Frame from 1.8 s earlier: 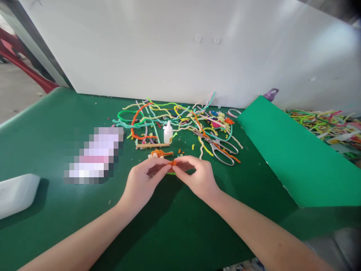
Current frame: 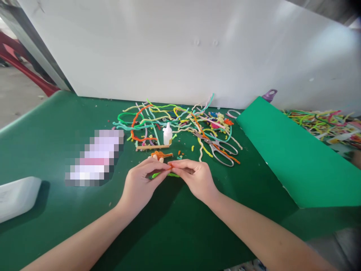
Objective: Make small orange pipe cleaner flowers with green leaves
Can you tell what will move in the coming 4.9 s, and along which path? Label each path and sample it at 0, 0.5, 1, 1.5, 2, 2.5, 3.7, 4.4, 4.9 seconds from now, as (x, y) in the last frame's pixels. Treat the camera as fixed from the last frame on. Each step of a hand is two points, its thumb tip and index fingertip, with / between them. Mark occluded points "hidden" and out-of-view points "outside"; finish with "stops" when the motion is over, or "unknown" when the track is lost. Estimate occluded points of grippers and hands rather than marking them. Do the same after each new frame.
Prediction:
left hand: (168, 171)/(170, 169) (170, 169)/(169, 167) (170, 169)/(169, 168) (167, 165)/(166, 164) (169, 168)/(169, 168) (171, 170)/(172, 172) (170, 170)/(170, 171) (170, 168)/(169, 171) (171, 170)/(168, 168)
right hand: (174, 170)/(171, 166) (173, 169)/(169, 166) (174, 169)/(171, 167) (179, 160)/(174, 156) (175, 166)/(171, 167) (175, 164)/(173, 165) (174, 165)/(172, 165) (175, 165)/(171, 164) (177, 162)/(173, 164)

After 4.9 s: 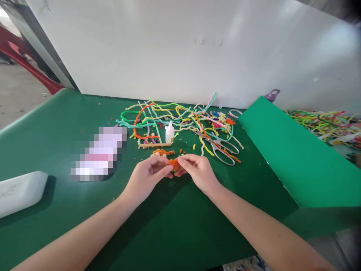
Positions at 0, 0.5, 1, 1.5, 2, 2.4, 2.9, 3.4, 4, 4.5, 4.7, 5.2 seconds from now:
left hand: (173, 167)/(171, 166) (174, 168)/(173, 167) (174, 170)/(175, 172) (174, 170)/(174, 173) (174, 168)/(172, 171) (173, 165)/(170, 167) (172, 166)/(171, 164) (172, 167)/(172, 162) (174, 169)/(172, 169) (174, 167)/(172, 167) stops
right hand: (179, 159)/(175, 162) (175, 166)/(177, 162) (175, 166)/(173, 162) (175, 166)/(173, 164) (177, 163)/(174, 160) stops

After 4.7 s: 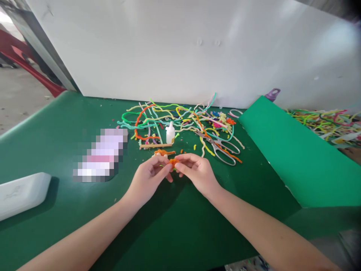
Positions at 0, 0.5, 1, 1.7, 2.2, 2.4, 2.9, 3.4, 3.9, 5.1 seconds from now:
left hand: (173, 165)/(171, 167) (173, 166)/(172, 166) (172, 166)/(172, 167) (173, 167)/(172, 167) (172, 164)/(170, 165) (175, 169)/(173, 169) (176, 170)/(178, 171) (176, 171)/(175, 175) (174, 173)/(173, 176) (173, 168)/(173, 171)

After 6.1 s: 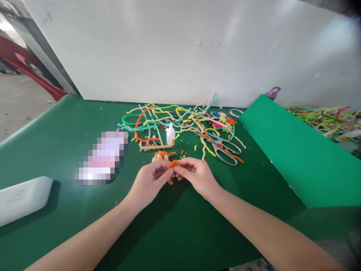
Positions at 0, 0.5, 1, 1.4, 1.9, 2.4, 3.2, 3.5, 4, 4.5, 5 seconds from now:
left hand: (174, 170)/(173, 174) (173, 171)/(174, 171) (172, 168)/(171, 169) (173, 172)/(170, 171) (172, 172)/(168, 172) (173, 170)/(171, 167) (172, 173)/(171, 173) (172, 171)/(174, 168) (174, 172)/(172, 171) stops

